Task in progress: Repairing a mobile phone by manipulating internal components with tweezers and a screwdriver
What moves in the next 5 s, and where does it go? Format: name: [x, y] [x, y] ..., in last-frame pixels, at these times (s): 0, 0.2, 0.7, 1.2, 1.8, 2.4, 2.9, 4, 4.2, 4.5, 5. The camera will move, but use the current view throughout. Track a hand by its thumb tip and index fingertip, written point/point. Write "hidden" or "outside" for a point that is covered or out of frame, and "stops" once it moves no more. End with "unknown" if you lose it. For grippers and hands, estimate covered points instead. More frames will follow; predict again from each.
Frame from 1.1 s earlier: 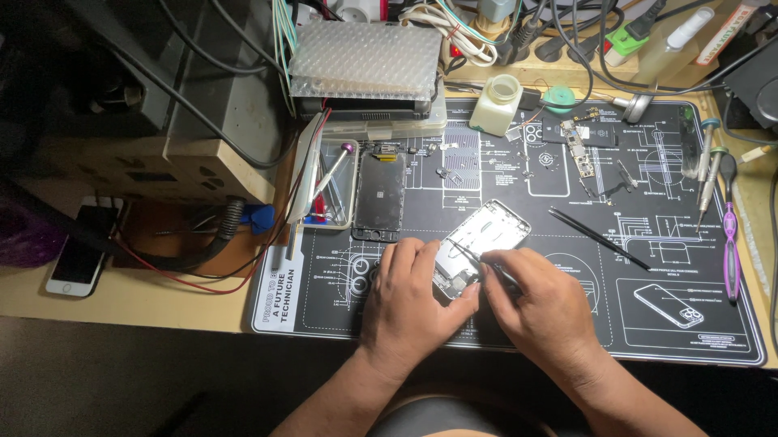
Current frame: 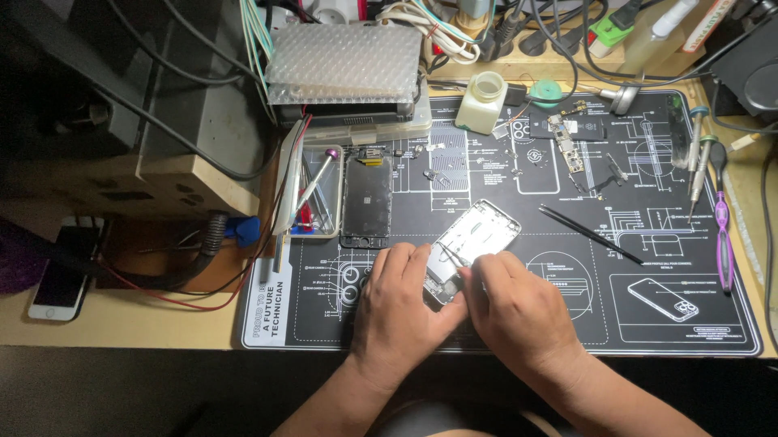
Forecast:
right hand: [468, 274]/[489, 288] [471, 274]/[499, 293] [472, 275]/[496, 299] [469, 276]/[502, 286] [479, 265]/[504, 296] [467, 273]/[503, 284] [475, 268]/[501, 291] [473, 280]/[502, 283] [475, 283]/[505, 286] [472, 243]/[456, 209] [473, 225]/[464, 208]

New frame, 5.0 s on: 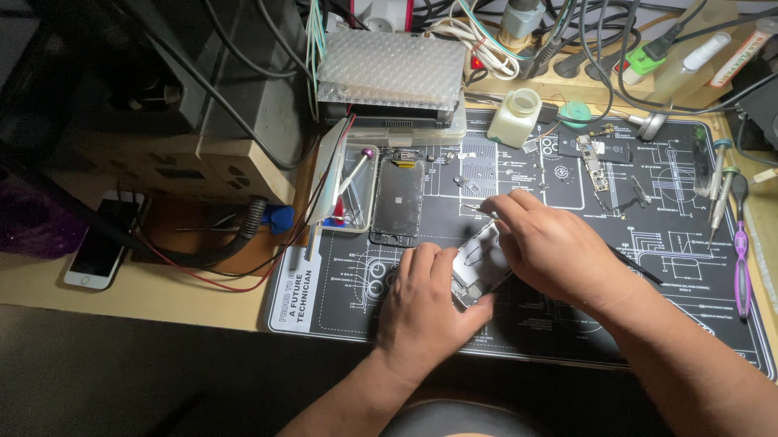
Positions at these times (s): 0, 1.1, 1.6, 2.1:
left hand: [490, 298]/[455, 264] [486, 300]/[453, 258] [494, 306]/[446, 231] [491, 303]/[458, 241]
right hand: [502, 231]/[493, 215] [477, 220]/[448, 192] [495, 244]/[505, 222] [628, 258]/[631, 236]

